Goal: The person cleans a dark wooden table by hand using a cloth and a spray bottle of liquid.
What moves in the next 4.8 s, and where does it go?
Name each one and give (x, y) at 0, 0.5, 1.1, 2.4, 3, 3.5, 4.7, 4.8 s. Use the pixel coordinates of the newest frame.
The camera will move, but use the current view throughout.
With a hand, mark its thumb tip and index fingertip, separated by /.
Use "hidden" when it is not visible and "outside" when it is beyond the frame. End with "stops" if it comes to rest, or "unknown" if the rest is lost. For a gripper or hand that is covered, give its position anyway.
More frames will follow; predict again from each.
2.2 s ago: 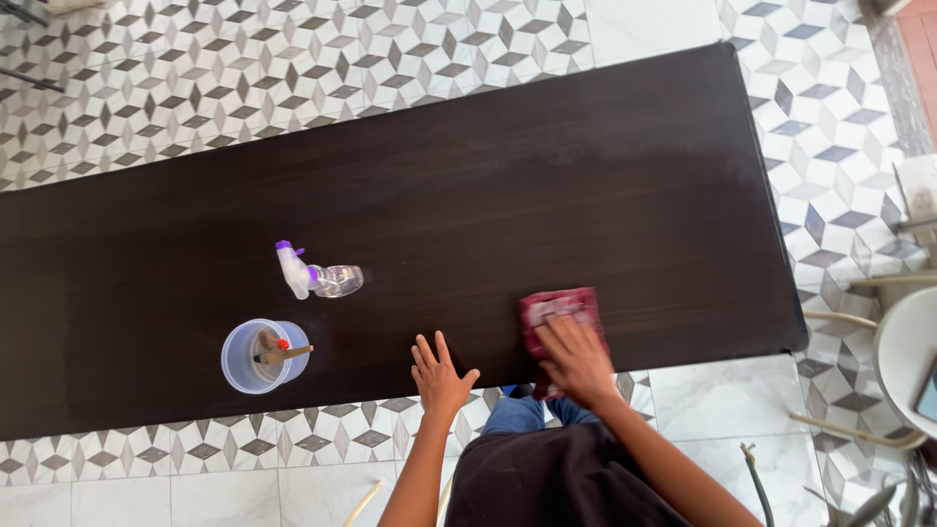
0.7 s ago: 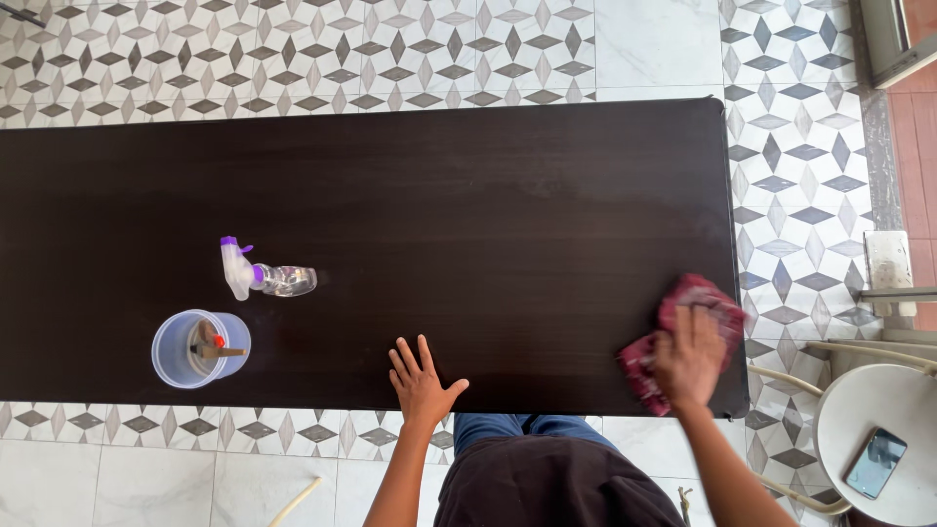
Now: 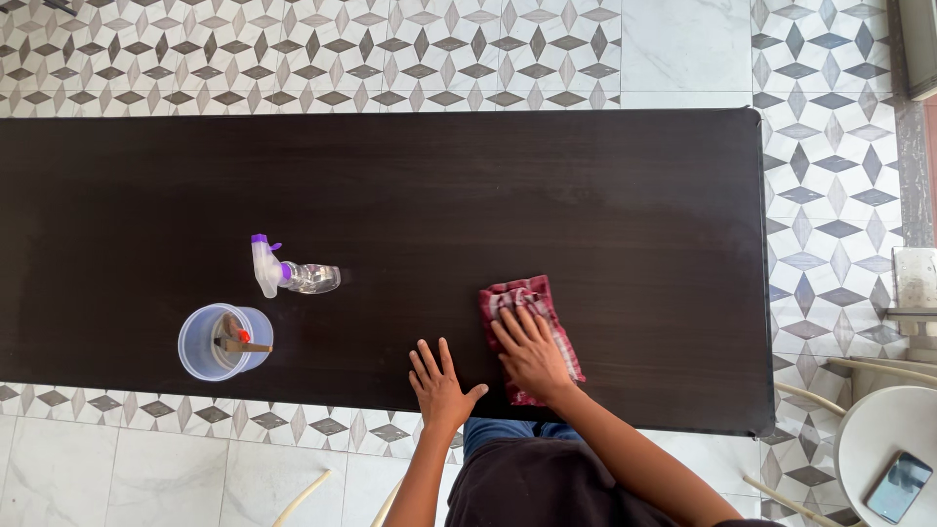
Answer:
red plaid cloth: (529, 334) (715, 338) (691, 308) (570, 268) (690, 238) (598, 228) (535, 297) (520, 308)
left hand: (487, 387)/(438, 339) (488, 386)/(438, 340) (490, 384)/(441, 339) (502, 360)/(454, 311) (506, 356)/(459, 309) (506, 357)/(457, 310) (504, 363)/(460, 310) (501, 364)/(461, 309)
right hand: (505, 354)/(501, 318) (681, 329)/(711, 300) (660, 311)/(680, 285) (550, 280)/(554, 249) (667, 243)/(680, 212) (576, 241)/(584, 208) (525, 318)/(523, 283) (506, 330)/(502, 294)

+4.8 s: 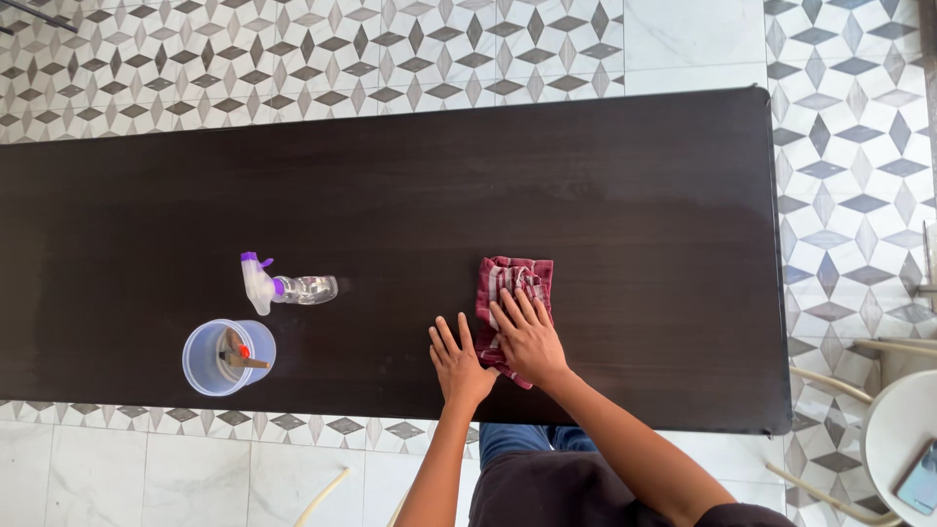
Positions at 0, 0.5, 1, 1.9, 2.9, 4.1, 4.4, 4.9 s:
red plaid cloth: (515, 313) (729, 326) (526, 352) (605, 360) (658, 368) (747, 398) (737, 349) (732, 226)
left hand: (500, 368)/(457, 314) (503, 364)/(454, 316) (492, 377)/(460, 319) (494, 377)/(462, 320) (495, 374)/(462, 321) (609, 387)/(604, 317) (612, 382)/(611, 312) (616, 377)/(615, 304)
right hand: (502, 336)/(496, 300) (699, 326)/(722, 298) (519, 382)/(513, 346) (585, 378)/(590, 345) (635, 398)/(645, 362) (706, 420)/(740, 391) (706, 353)/(739, 323) (706, 234)/(740, 204)

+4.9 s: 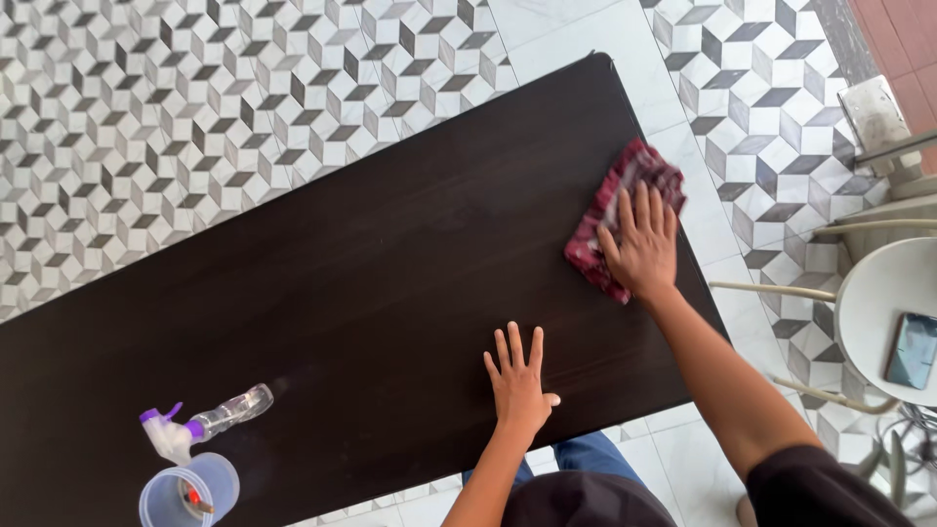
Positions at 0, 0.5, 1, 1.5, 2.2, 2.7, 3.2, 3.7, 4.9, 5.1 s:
red plaid cloth: (625, 217) (691, 362) (613, 205) (641, 384) (577, 217) (603, 392) (542, 238) (567, 377) (529, 404) (531, 413)
left hand: (558, 399)/(536, 327) (559, 402)/(537, 331) (559, 395)/(537, 324) (529, 406)/(504, 342) (508, 416)/(488, 347) (506, 416)/(487, 347) (506, 417)/(487, 346) (505, 418)/(478, 352) (454, 436)/(418, 371) (453, 440)/(415, 380)
right hand: (602, 232)/(627, 192) (657, 389)/(684, 349) (579, 215)/(603, 175) (608, 405)/(628, 366) (545, 232)/(562, 192) (576, 426)/(583, 385) (513, 257)/(521, 213) (546, 408)/(544, 365) (514, 435)/(505, 394) (520, 454)/(509, 411)

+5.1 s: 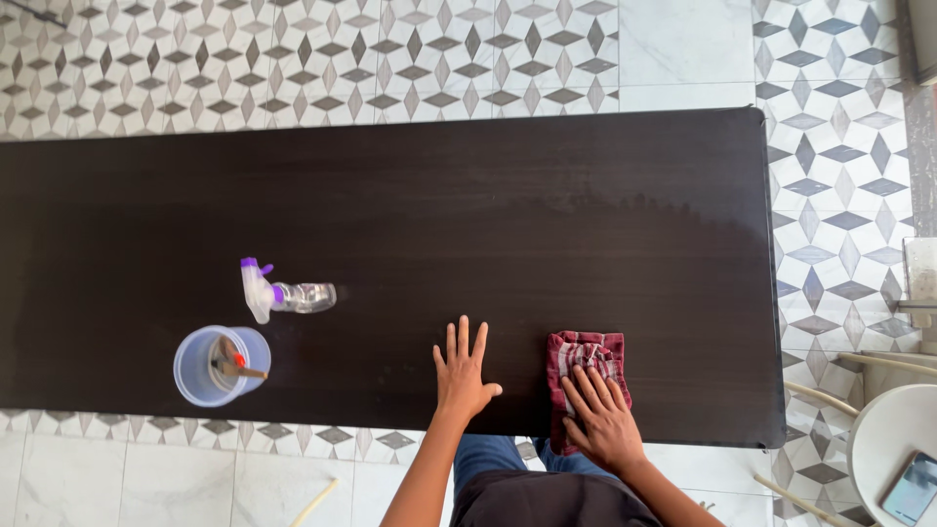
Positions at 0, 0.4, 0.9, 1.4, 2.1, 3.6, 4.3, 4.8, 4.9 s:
red plaid cloth: (587, 384) (597, 252) (574, 332) (573, 363) (538, 243) (481, 377) (499, 227) (457, 371) (453, 365)
left hand: (498, 391)/(482, 324) (472, 403)/(454, 339) (469, 404)/(450, 340) (471, 402)/(451, 337) (466, 402)/(448, 336) (440, 407)/(415, 346) (438, 409)/(408, 352) (433, 403)/(408, 353) (432, 404)/(406, 356)
right hand: (565, 419)/(567, 376) (566, 265)/(580, 227) (545, 346)/(560, 311) (540, 381)/(558, 345) (511, 264)/(521, 225) (470, 415)/(458, 378) (474, 247)/(477, 209) (448, 413)/(430, 380) (451, 407)/(434, 372)

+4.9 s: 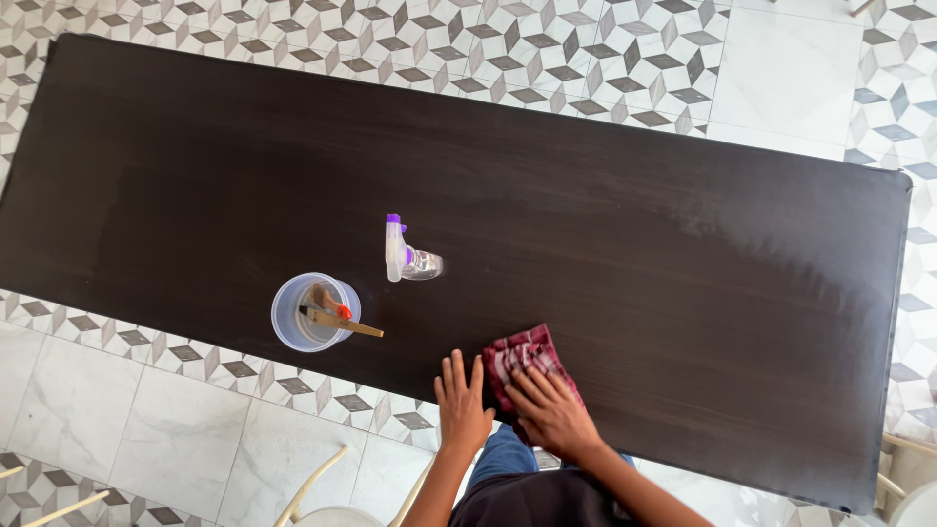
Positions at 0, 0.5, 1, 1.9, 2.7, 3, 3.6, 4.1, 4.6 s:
red plaid cloth: (530, 376) (584, 233) (498, 355) (686, 402) (502, 367) (496, 330) (523, 305) (622, 313) (501, 244)
left hand: (492, 409)/(476, 356) (488, 410)/(466, 361) (470, 404)/(459, 364) (482, 403)/(478, 361) (532, 377)/(490, 341) (525, 326)/(488, 294) (536, 301)/(524, 266) (635, 313)/(636, 273) (517, 239)/(503, 209)
right hand: (520, 418)/(510, 380) (554, 246)/(563, 208) (483, 393)/(473, 356) (636, 417)/(664, 386) (648, 356)/(668, 328) (652, 366)/(670, 335) stops

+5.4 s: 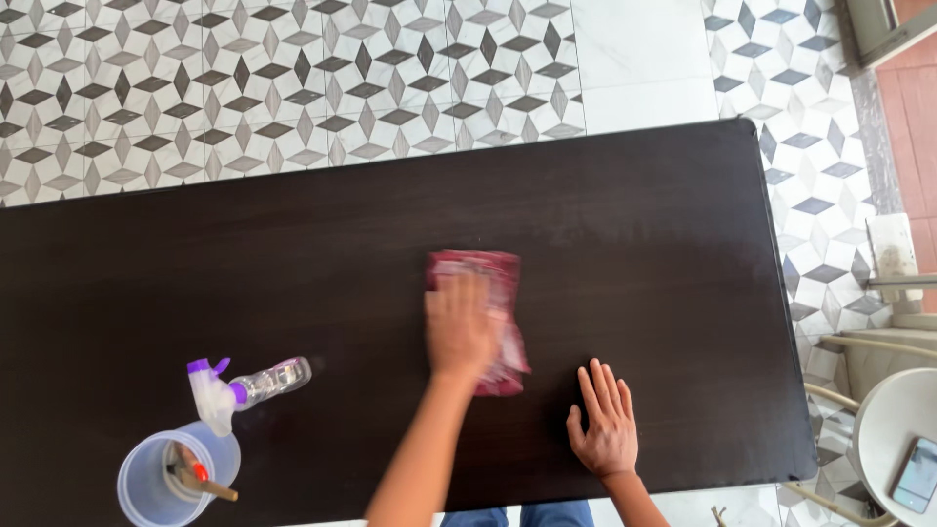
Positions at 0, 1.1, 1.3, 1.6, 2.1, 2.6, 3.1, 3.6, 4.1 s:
red plaid cloth: (477, 319) (398, 361) (374, 355) (514, 392) (386, 411) (514, 449) (373, 458) (507, 465) (492, 466)
left hand: (499, 318)/(480, 279) (423, 348)/(389, 318) (395, 337)/(358, 312) (532, 386)/(513, 344) (407, 401)/(376, 371) (537, 460)/(520, 414) (394, 461)/(359, 431) (536, 480)/(512, 433) (470, 483)/(454, 452)
right hand: (576, 409)/(584, 371) (582, 405)/(591, 369) (582, 402)/(589, 366) (584, 405)/(592, 369) (583, 408)/(590, 372) (581, 411)/(588, 372) (583, 407)/(592, 369) (579, 419)/(594, 378) (497, 474)/(517, 439)

